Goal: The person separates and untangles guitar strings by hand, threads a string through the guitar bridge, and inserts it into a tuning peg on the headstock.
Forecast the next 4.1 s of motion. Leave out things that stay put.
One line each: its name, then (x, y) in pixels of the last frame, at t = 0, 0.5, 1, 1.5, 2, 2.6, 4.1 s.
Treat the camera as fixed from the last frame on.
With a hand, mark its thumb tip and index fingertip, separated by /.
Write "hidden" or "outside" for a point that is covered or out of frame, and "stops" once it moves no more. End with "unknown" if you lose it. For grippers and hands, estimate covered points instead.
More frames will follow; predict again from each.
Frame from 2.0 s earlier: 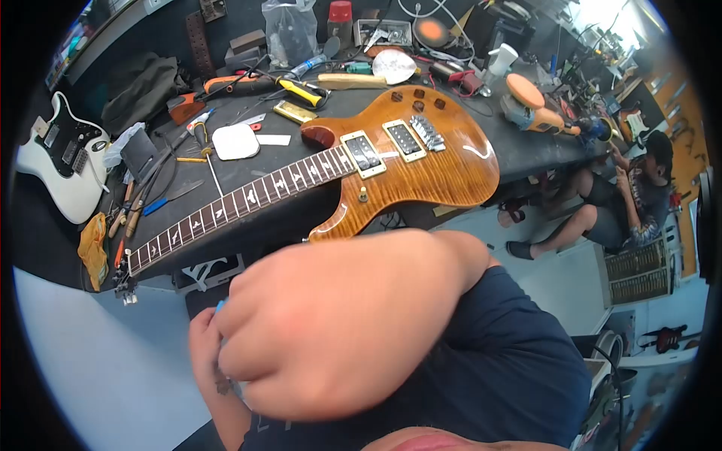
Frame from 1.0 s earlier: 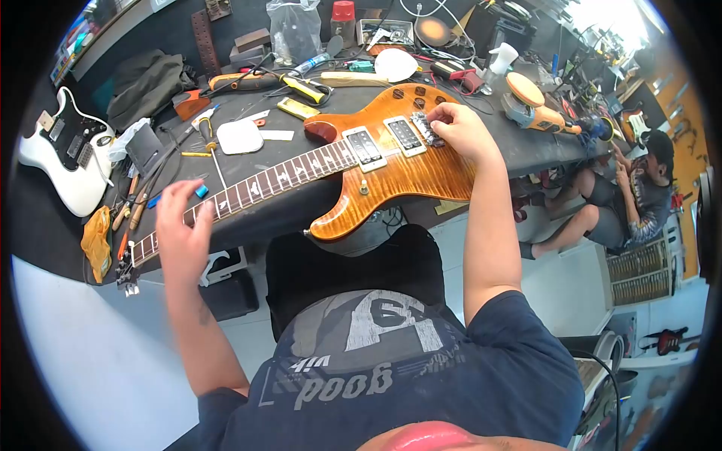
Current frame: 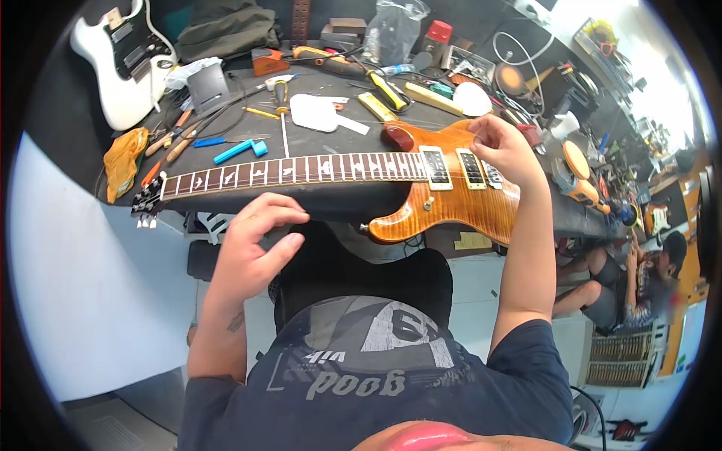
bunch of guitar strings: hidden (401, 145) (393, 130) (414, 120) (388, 100) (350, 97) (300, 69)
left hand: (296, 242)/(304, 222) (307, 189)/(308, 161) (308, 122)/(309, 119) (370, 102)/(379, 96) (348, 86)/(365, 72) (276, 111)/(277, 111) (206, 35)/(210, 40)
right hand: (471, 148)/(470, 134) (465, 148)/(468, 149) (492, 163)/(494, 163) (476, 191)/(483, 132) (415, 117)/(411, 117) (426, 102)/(422, 102) (381, 100)/(373, 98)

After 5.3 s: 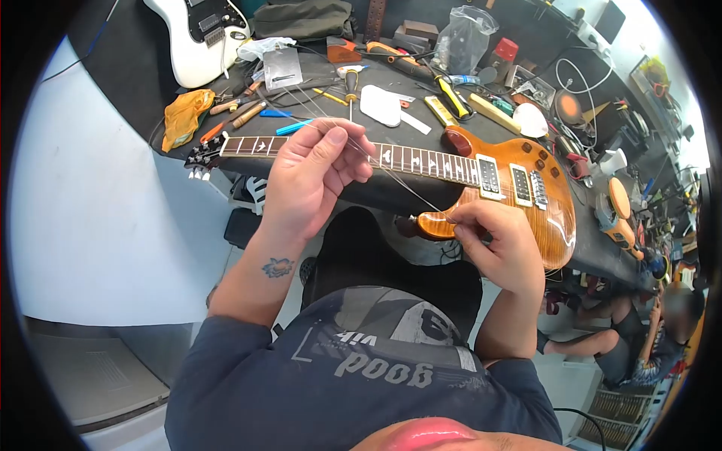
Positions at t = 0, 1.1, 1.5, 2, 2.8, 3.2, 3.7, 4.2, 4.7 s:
bunch of guitar strings: (395, 178) (405, 213) (412, 222) (410, 212) (425, 217) (431, 228) (434, 229) (429, 227) (421, 242)
left hand: (330, 128)/(356, 128) (382, 175)/(395, 174) (374, 170)/(386, 168) (368, 147)/(380, 146) (407, 192)/(401, 147) (426, 201)/(417, 161) (425, 197)/(423, 160) (420, 198)/(424, 153) (411, 193)/(413, 153)
right hand: (459, 228)/(456, 220) (406, 193)/(414, 183) (435, 166)/(437, 168) (423, 191)/(424, 192) (470, 154)/(465, 154) (470, 156)/(465, 158) (473, 166)/(466, 171) (493, 164)/(485, 164) (497, 165)/(490, 164)

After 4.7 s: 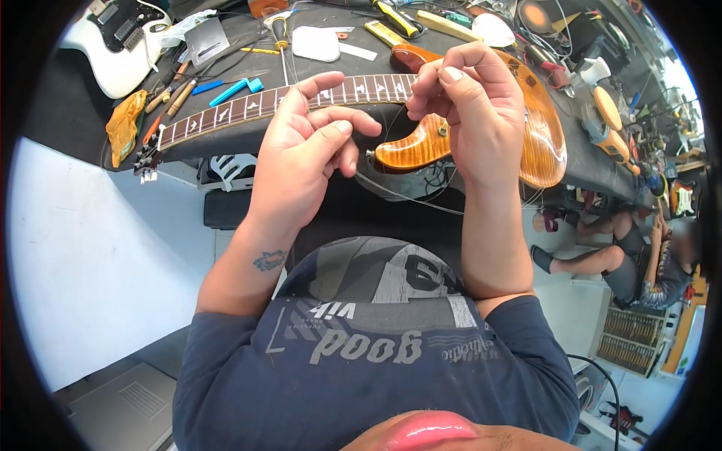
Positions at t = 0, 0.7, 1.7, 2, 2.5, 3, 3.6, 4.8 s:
bunch of guitar strings: (370, 182) (360, 183) (363, 176) (359, 171) (359, 175) (367, 177) (364, 141) (404, 155)
left hand: (345, 125)/(342, 79) (332, 99)/(358, 85) (345, 114)/(364, 106) (341, 107)/(356, 101) (350, 104)/(358, 105) (343, 97)/(349, 95) (293, 100)/(304, 74) (408, 158)/(399, 136)
right hand: (448, 66)/(439, 68) (435, 73)/(426, 76) (367, 86)/(367, 82) (364, 83)/(366, 68) (364, 91)/(387, 20) (349, 138)/(357, 130) (395, 89)/(396, 92) (433, 58)/(424, 61)

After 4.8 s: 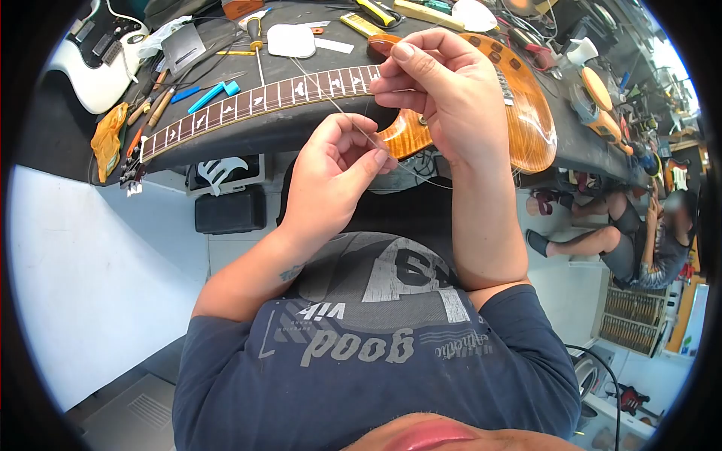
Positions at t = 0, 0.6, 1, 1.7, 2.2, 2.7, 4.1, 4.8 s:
bunch of guitar strings: (380, 149) (374, 152) (366, 177) (367, 177) (359, 174) (350, 165) (336, 139) (328, 152)
left hand: (386, 151)/(375, 129) (371, 150)/(364, 111) (355, 152)/(346, 103) (357, 158)/(341, 103) (349, 155)/(339, 108) (331, 142)/(325, 108) (320, 128)/(324, 115) (310, 133)/(318, 103)
right hand: (404, 44)/(395, 48) (399, 44)/(396, 52) (387, 50)/(385, 57) (384, 61)/(379, 69) (350, 86)/(351, 94) (332, 97)/(335, 101) (322, 118)/(327, 120) (322, 123)/(323, 119)

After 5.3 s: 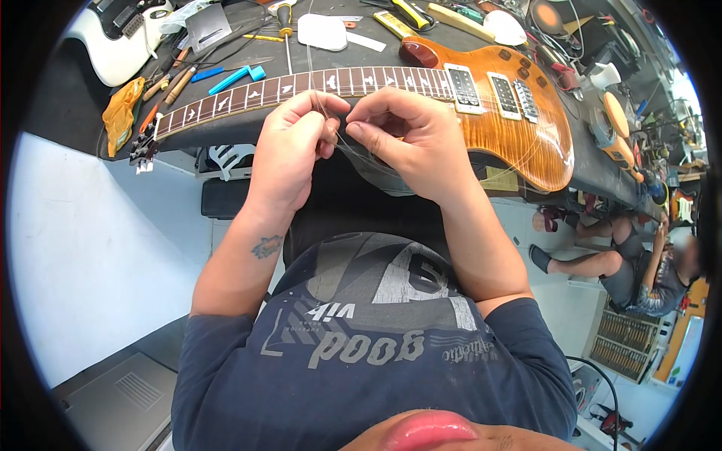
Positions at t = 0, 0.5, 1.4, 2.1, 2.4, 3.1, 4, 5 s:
bunch of guitar strings: (355, 152) (358, 151) (336, 121) (336, 128) (342, 128) (356, 127) (384, 123) (421, 113)
left hand: (325, 121)/(345, 106) (321, 119)/(339, 97) (259, 113)/(283, 60) (238, 133)/(275, 53) (252, 120)/(278, 54) (230, 95)/(267, 55) (217, 83)/(255, 65) (350, 113)/(351, 85)
right hand: (353, 129)/(352, 122) (357, 124)/(358, 119) (372, 133)/(365, 124) (384, 144)/(379, 136) (387, 143)/(386, 137) (440, 108)/(428, 94) (464, 135)/(463, 129) (466, 126)/(467, 121)

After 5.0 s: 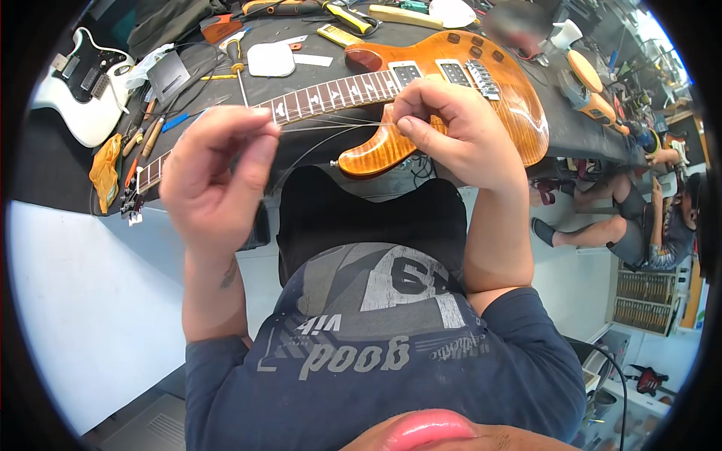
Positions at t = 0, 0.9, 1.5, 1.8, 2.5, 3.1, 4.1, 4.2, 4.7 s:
bunch of guitar strings: (344, 125) (358, 115) (352, 110) (346, 109) (348, 121) (360, 113) (336, 147) (341, 146) (332, 149)
left hand: (270, 146)/(263, 122) (297, 112)/(300, 97) (274, 105)/(277, 93) (270, 104)/(277, 94) (272, 127)/(274, 118) (279, 138)/(278, 126) (296, 169)/(308, 143) (301, 182)/(315, 153) (285, 218)/(301, 168)
right hand: (403, 123)/(404, 118) (411, 119)/(409, 116) (406, 119)/(404, 115) (391, 110)/(391, 101) (408, 107)/(405, 99) (454, 91)/(448, 84) (398, 144)/(402, 136) (398, 142)/(402, 134) (391, 138)/(398, 130)

